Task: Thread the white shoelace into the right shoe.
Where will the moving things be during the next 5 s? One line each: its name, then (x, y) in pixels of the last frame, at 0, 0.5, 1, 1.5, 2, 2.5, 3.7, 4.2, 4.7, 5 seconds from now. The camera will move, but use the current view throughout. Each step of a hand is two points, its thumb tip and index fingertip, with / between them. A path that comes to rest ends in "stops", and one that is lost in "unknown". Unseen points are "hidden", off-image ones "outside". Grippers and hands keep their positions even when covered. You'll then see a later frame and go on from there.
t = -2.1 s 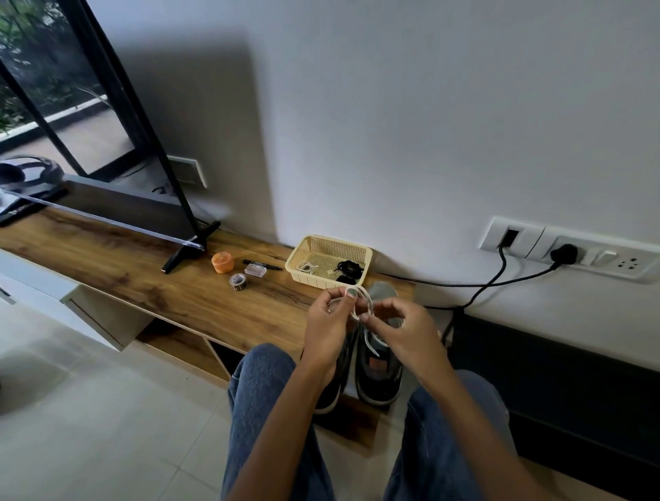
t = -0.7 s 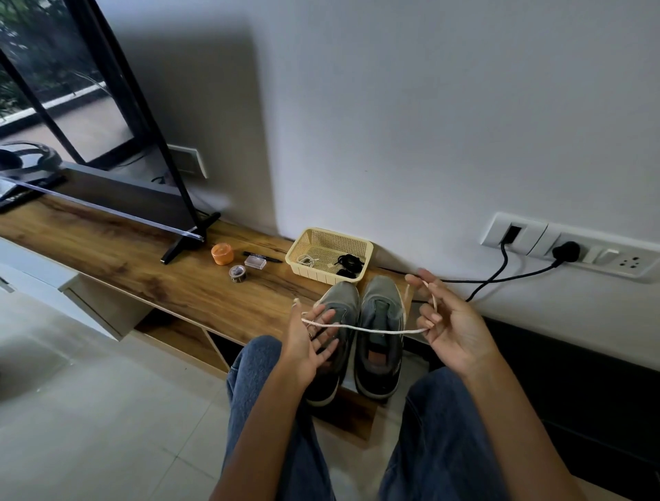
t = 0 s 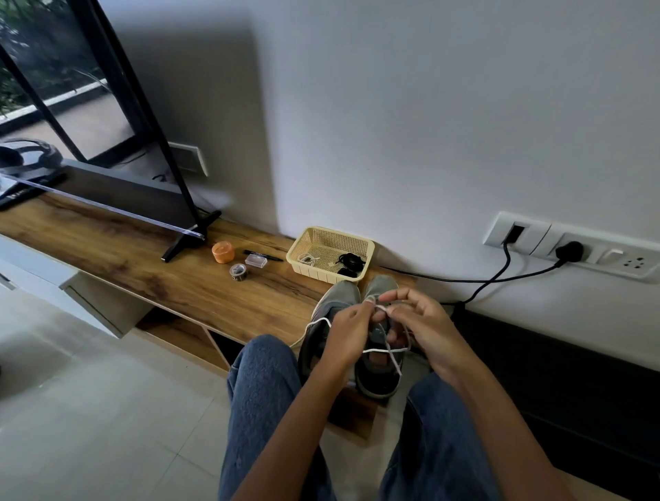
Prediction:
white shoelace: (379, 349) (379, 350) (370, 340) (372, 344) (370, 351) (369, 356) (344, 356) stops
left hand: (375, 297)/(389, 315) (379, 303)/(391, 308) (362, 278)/(366, 277) (367, 280)/(370, 279) (383, 297)/(386, 296) (385, 304)/(387, 303) (391, 304)/(388, 306) (389, 304)/(387, 305) (391, 305)/(389, 307) (392, 305)/(393, 305)
right hand: (387, 307)/(378, 301) (385, 327)/(382, 323) (379, 374)/(377, 372) (378, 367)/(380, 373) (397, 303)/(399, 306) (394, 309)/(393, 310) stops

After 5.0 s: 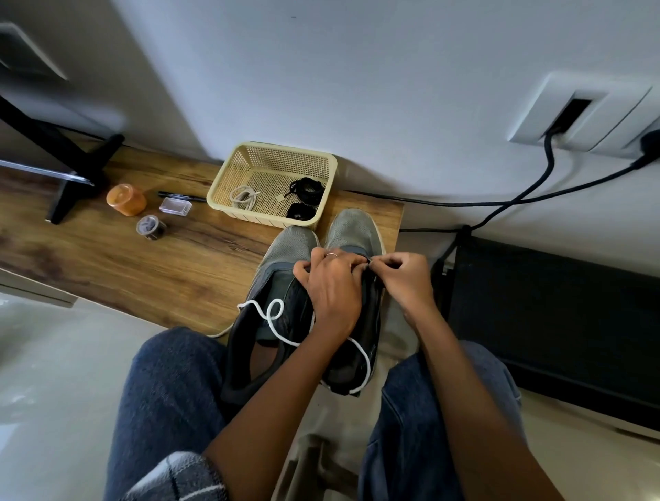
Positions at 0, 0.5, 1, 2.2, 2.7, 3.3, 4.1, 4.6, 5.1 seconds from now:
white shoelace: (292, 343) (291, 342) (290, 340) (282, 335) (289, 335) (400, 262) (349, 290) (368, 278) (353, 293)
gray sneaker: (362, 307) (362, 306) (360, 307) (358, 303) (358, 305) (367, 294) (354, 305) stops
left hand: (360, 258)/(362, 256) (357, 255)/(354, 258) (358, 255)/(360, 255) (358, 256)/(358, 251) (368, 282)/(357, 274) (361, 292)/(358, 273) (327, 294)/(328, 278) (322, 294)/(323, 273) (330, 277)/(325, 273)
right hand: (372, 261)/(366, 260) (370, 261)/(367, 258) (377, 257)/(373, 260) (383, 251)/(381, 244) (373, 257)/(367, 262) (505, 225)/(499, 215) (384, 254)/(384, 268) (541, 226)/(536, 225) (426, 269)/(424, 274)

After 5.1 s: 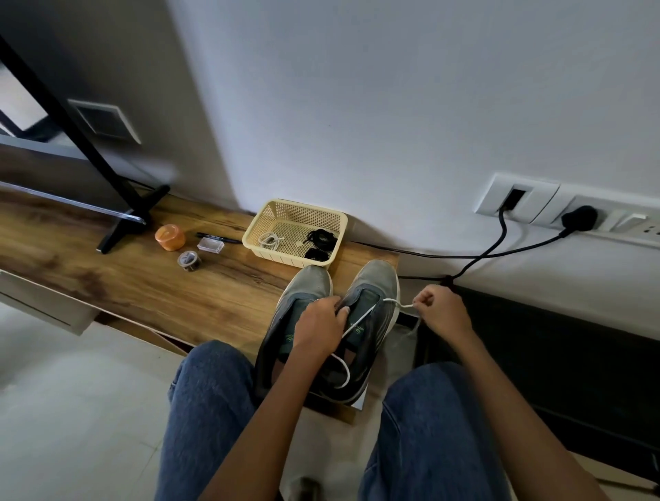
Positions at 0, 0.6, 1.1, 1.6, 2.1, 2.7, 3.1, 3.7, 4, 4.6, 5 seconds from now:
white shoelace: (361, 319) (343, 335) (337, 342) (336, 345) (341, 355) (341, 356) (338, 357) (332, 356) (331, 361) (326, 349) (377, 359)
left hand: (345, 304)/(339, 302) (317, 319)/(325, 316) (321, 349)/(316, 343) (326, 356)/(323, 370) (336, 385)/(325, 385) (334, 374)/(323, 362) (328, 370)/(320, 366) (318, 369)/(316, 379) (329, 387)/(319, 386) (314, 360)/(315, 369) (331, 357)/(326, 363)
right hand: (417, 304)/(416, 307) (334, 365)/(349, 373) (331, 379)/(334, 380) (340, 369)/(342, 379) (348, 384)/(338, 371) (341, 385)/(343, 366) (337, 389)/(339, 364) (331, 398)/(327, 366) (327, 398)/(325, 376) (335, 372)/(334, 381) (390, 319)/(384, 315)

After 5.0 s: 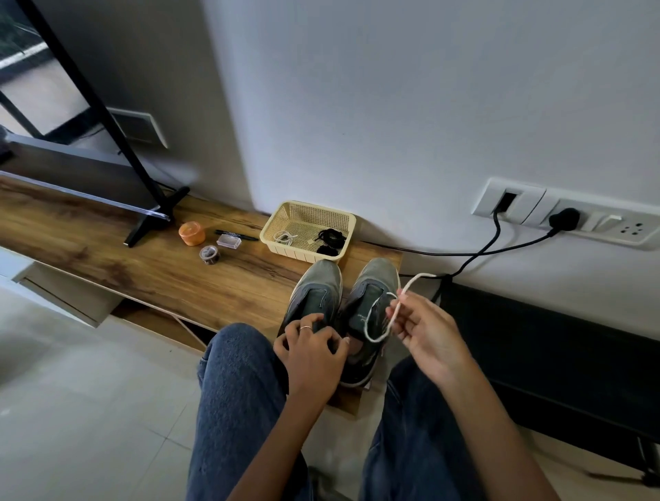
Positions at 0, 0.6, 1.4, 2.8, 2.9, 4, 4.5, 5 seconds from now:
white shoelace: (387, 331) (372, 320) (390, 307) (363, 335) (363, 335) (361, 333) (364, 327) (368, 291)
left hand: (345, 333)/(340, 340) (369, 289)/(381, 289) (368, 309)/(372, 292) (357, 284)/(358, 286) (358, 285)/(358, 286) (354, 286)/(356, 288) (347, 279)/(353, 275) (345, 274)/(352, 279)
right hand: (398, 297)/(393, 293) (379, 327)/(374, 331) (401, 284)/(392, 277) (366, 290)/(365, 294) (366, 291)/(365, 294) (367, 290)/(362, 290) (372, 294)/(367, 287) (341, 316)/(358, 305)

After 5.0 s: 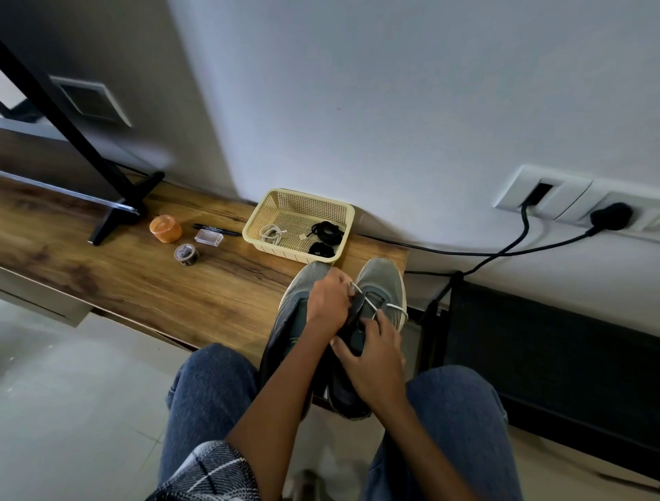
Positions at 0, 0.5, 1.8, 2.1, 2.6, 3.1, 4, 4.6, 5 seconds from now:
white shoelace: (369, 303) (345, 286) (328, 296) (354, 297) (358, 294) (362, 293) (375, 329) (428, 259) (421, 259)
left hand: (342, 281)/(350, 288) (259, 252)/(257, 244) (147, 243)/(148, 237) (334, 284)/(331, 276) (341, 277)/(333, 277) (327, 280)/(326, 278) (327, 138)/(348, 146) (463, 111)/(477, 121) (465, 92)/(493, 93)
right hand: (336, 336)/(357, 319) (337, 344)/(369, 311) (379, 315)/(380, 313) (377, 297)/(381, 293) (384, 294)/(385, 299) (388, 296)/(390, 300) (463, 219)/(457, 220) (497, 134)/(498, 129) (479, 103)/(514, 59)

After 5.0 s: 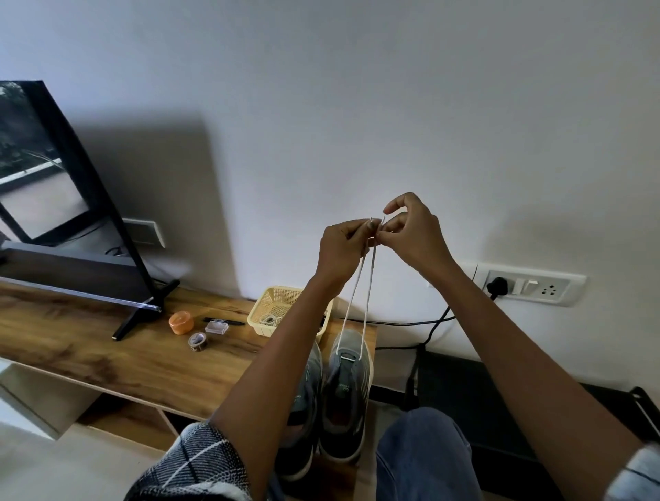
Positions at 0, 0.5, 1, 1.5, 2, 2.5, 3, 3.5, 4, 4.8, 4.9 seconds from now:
white shoelace: (367, 300) (364, 296) (361, 283) (357, 272) (370, 271) (366, 268) (365, 278) (364, 283) (364, 283) (351, 350) (350, 353)
left hand: (372, 224)/(383, 224) (368, 224)/(380, 225) (364, 215)/(369, 216) (357, 205)/(366, 209) (384, 195)/(391, 199) (374, 197)/(379, 200) (374, 201)/(380, 203) (373, 205)/(377, 206) (372, 205)/(379, 204) (310, 306)/(316, 309) (310, 332)/(311, 332)
right hand: (378, 228)/(387, 213) (375, 228)/(382, 209) (353, 323)/(350, 320) (325, 371)/(338, 346) (323, 368)/(341, 347) (337, 343)/(341, 357) (374, 212)/(368, 214) (369, 214)/(365, 216) (369, 214)/(367, 214) (371, 314)/(368, 316) (368, 332)/(366, 335)

